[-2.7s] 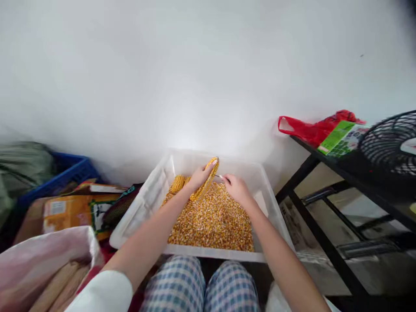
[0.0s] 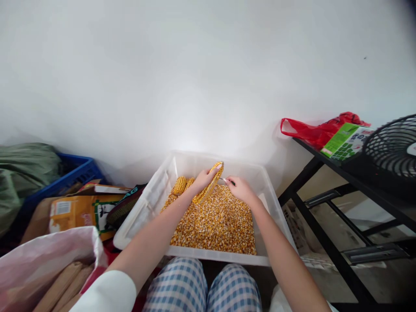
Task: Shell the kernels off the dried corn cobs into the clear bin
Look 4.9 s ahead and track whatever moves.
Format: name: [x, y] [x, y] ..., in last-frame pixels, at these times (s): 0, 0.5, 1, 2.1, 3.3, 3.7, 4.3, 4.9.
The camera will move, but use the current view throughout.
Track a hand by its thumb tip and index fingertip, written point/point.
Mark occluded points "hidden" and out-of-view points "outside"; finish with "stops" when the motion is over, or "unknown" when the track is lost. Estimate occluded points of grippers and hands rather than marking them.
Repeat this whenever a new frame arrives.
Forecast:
small green-handled metal pick tool: [226, 180] [225, 183] [225, 181] [223, 174] [227, 177] [225, 181] [217, 197] [223, 183]
left hand: [218, 169]/[219, 176] [222, 173]/[222, 172] [221, 173]/[220, 175] [207, 161]/[216, 175] [214, 167]/[218, 184] [217, 172]/[217, 182] [220, 176]/[218, 178] [218, 171]/[217, 177]
right hand: [227, 181]/[226, 186] [226, 184]/[226, 189] [226, 183]/[226, 189] [227, 178]/[226, 183] [228, 179]/[226, 183] [226, 183]/[226, 189] [215, 197]/[218, 203] [223, 183]/[223, 189]

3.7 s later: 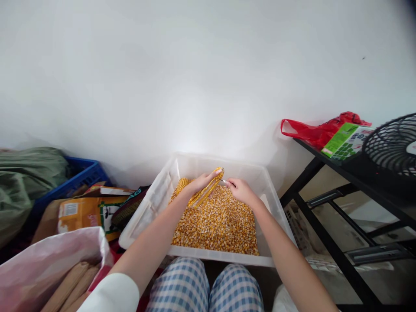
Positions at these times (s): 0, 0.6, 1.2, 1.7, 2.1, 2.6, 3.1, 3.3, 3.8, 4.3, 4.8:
small green-handled metal pick tool: [226, 182] [218, 198] [224, 183] [223, 180] [226, 176] [226, 178] [224, 181] [225, 183] [226, 190] [224, 182] [224, 193]
left hand: [218, 173]/[218, 183] [222, 177]/[220, 179] [219, 172]/[219, 178] [210, 163]/[216, 175] [214, 166]/[219, 179] [215, 168]/[217, 181] [218, 173]/[217, 182] [218, 176]/[216, 184] [220, 187]/[212, 189] [218, 172]/[217, 178] [219, 193]/[210, 192]
right hand: [228, 184]/[227, 190] [217, 198]/[220, 204] [225, 184]/[224, 190] [224, 183]/[223, 188] [228, 178]/[226, 182] [227, 179]/[224, 185] [226, 183]/[226, 190] [225, 185]/[225, 191] [226, 192]/[227, 197] [226, 183]/[225, 190] [224, 196]/[227, 201]

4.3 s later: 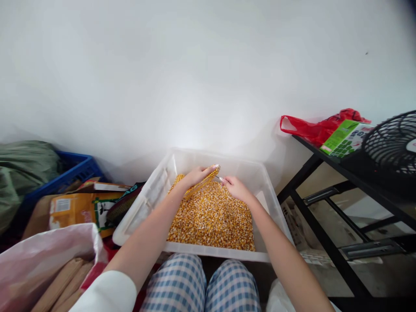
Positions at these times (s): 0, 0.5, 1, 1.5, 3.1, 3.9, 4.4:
dried yellow corn cob: [202, 181] [205, 186] [206, 180] hidden [213, 182] [208, 181] [212, 179]
small green-handled metal pick tool: [222, 179] [221, 190] [225, 183] [225, 176] [216, 202] [225, 176] [230, 174]
left hand: [215, 169]/[214, 175] [216, 189]/[207, 189] [216, 167]/[216, 174] unknown
right hand: [223, 180]/[222, 186] [221, 192]/[224, 198] [223, 183]/[223, 190] [226, 178]/[226, 184] [217, 205]/[219, 209] [226, 176]/[225, 184] [222, 172]/[221, 178]

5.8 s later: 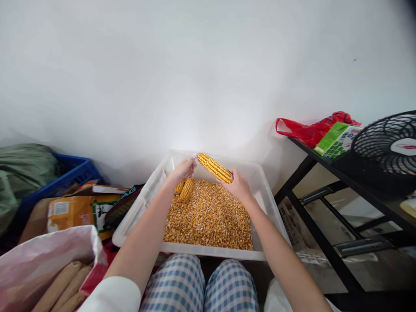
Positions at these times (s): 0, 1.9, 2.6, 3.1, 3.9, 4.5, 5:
dried yellow corn cob: [215, 169] [215, 167] [210, 165] [225, 182] [226, 184] [220, 188] [220, 187]
small green-handled metal pick tool: hidden [238, 170] [222, 192] hidden hidden hidden hidden
right hand: [222, 181]/[229, 176] [224, 174]/[231, 176] [228, 169]/[225, 172] [237, 167]/[231, 165] [240, 166]/[230, 166] [230, 169]/[230, 161] [228, 172]/[230, 162]

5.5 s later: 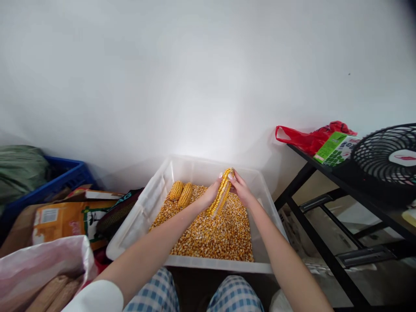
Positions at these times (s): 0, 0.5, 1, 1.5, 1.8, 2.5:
dried yellow corn cob: [221, 193] [219, 194] [220, 191] [218, 187] [218, 187] [214, 181]
right hand: [230, 178]/[229, 169] [227, 181]/[230, 169] [225, 180]/[227, 169] [224, 180]/[221, 172] [224, 180]/[220, 175] [222, 179]/[215, 177]

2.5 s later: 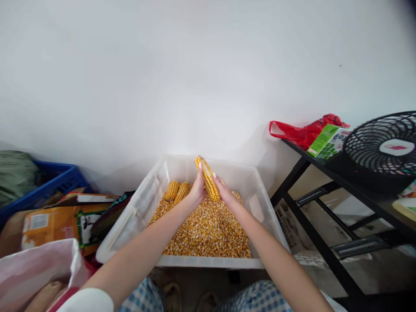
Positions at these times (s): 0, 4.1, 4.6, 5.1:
dried yellow corn cob: [209, 179] [193, 182] [195, 184] [205, 188]
right hand: [217, 177]/[209, 175] [207, 185]/[202, 186] [209, 186]/[204, 190] [213, 184]/[207, 188]

